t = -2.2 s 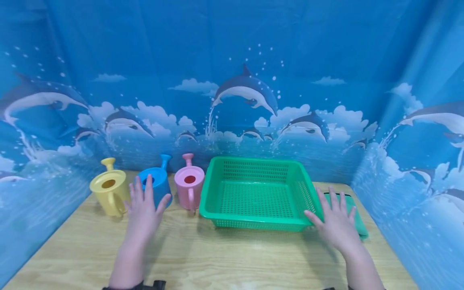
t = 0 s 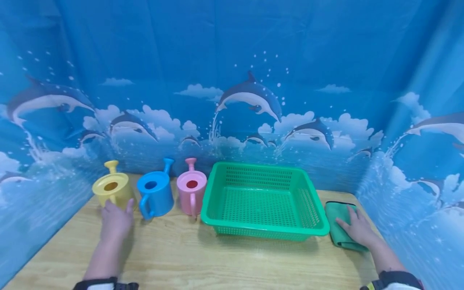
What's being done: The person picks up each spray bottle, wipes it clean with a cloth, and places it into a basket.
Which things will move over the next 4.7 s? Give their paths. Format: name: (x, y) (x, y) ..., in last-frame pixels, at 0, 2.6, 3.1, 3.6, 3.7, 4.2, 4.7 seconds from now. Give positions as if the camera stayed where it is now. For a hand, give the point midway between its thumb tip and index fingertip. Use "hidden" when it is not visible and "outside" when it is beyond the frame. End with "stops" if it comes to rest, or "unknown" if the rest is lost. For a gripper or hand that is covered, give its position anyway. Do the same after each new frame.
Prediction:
yellow watering can: (115, 193) (117, 198) (120, 204) (106, 194) (106, 192) (138, 186) (183, 197)
green cloth with black trim: (343, 226) hidden hidden hidden (358, 208) (360, 201) (341, 196)
left hand: (115, 200) (107, 201) (100, 202) (85, 196) (85, 193) (108, 189) (151, 194)

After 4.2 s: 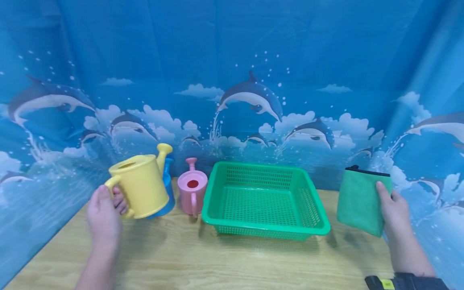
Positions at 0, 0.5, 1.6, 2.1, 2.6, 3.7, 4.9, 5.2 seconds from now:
yellow watering can: (140, 186) (184, 197) (250, 220) (245, 213) (243, 207) (239, 203) stops
green cloth with black trim: (362, 201) (346, 198) (279, 211) (266, 216) (266, 217) (263, 218) (258, 226) (261, 229)
left hand: (109, 189) (153, 193) (229, 206) (229, 207) (229, 208) (227, 207) (220, 204) (220, 204)
right hand: (381, 186) (357, 183) (282, 216) (260, 229) (246, 229) (247, 229) (238, 238) (240, 244)

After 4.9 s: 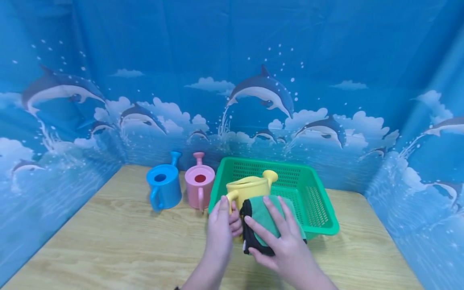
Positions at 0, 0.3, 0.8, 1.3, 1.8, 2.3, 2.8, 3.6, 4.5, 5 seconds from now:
yellow watering can: (249, 196) (251, 199) (248, 197) (247, 199) (248, 194) (245, 195) (248, 194) (249, 195) (256, 206) (243, 196)
green cloth with black trim: (268, 224) (271, 227) (269, 226) (271, 216) (267, 220) (262, 223) (263, 222) (266, 220) (281, 217) (260, 223)
left hand: (229, 201) (230, 200) (224, 199) (230, 203) (231, 204) (225, 199) (230, 202) (230, 203) (236, 208) (217, 200)
right hand: (247, 235) (250, 241) (248, 239) (253, 222) (256, 215) (246, 220) (252, 215) (254, 218) (273, 209) (250, 221)

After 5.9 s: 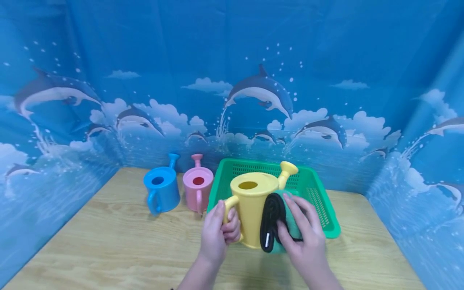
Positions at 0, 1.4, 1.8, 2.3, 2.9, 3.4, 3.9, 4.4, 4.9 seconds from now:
yellow watering can: (253, 209) (258, 214) (249, 208) (248, 207) (251, 210) (246, 206) (256, 212) (246, 207) (240, 205)
green cloth with black trim: (281, 221) (292, 220) (288, 222) (290, 225) (294, 221) (291, 233) (300, 213) (290, 222) (287, 236)
left hand: (223, 210) (220, 211) (206, 207) (203, 204) (205, 205) (201, 203) (211, 207) (201, 203) (193, 199)
right hand: (281, 210) (293, 203) (285, 206) (285, 208) (290, 206) (283, 218) (300, 197) (285, 207) (280, 219)

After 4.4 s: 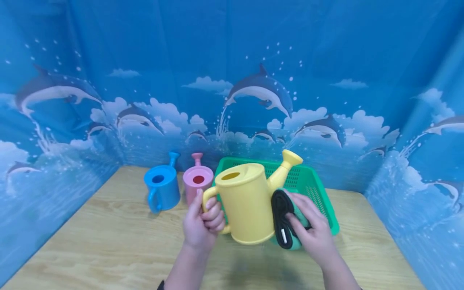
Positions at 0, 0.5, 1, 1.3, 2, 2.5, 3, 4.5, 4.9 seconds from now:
yellow watering can: (246, 205) (240, 203) (253, 213) (257, 216) (246, 207) (258, 216) (243, 205) (246, 200) (246, 202)
green cloth with black trim: (289, 219) (287, 233) (303, 218) (309, 218) (293, 232) (309, 224) (289, 232) (314, 206) (314, 207)
left hand: (201, 201) (194, 196) (206, 201) (209, 202) (201, 199) (213, 201) (199, 198) (231, 221) (235, 227)
right hand: (284, 204) (279, 216) (304, 202) (310, 203) (289, 215) (312, 208) (285, 216) (325, 191) (325, 190)

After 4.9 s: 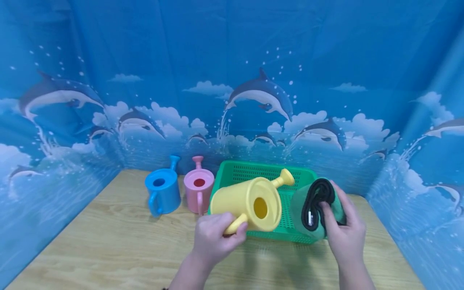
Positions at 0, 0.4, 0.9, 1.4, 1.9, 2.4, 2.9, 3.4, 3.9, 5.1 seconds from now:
yellow watering can: (246, 205) (246, 208) (246, 208) (248, 212) (247, 218) (240, 214) (239, 213) (258, 236) (250, 230) (254, 232)
green cloth with black trim: (315, 209) (317, 209) (321, 209) (325, 201) (274, 212) (270, 221) (273, 221) (247, 208) (254, 211) (244, 206)
left hand: (235, 230) (239, 233) (241, 236) (243, 241) (255, 247) (259, 248) (260, 249) (259, 254) (253, 252) (254, 257)
right hand: (326, 193) (326, 193) (330, 192) (329, 186) (259, 202) (254, 222) (253, 221) (231, 208) (239, 215) (229, 203)

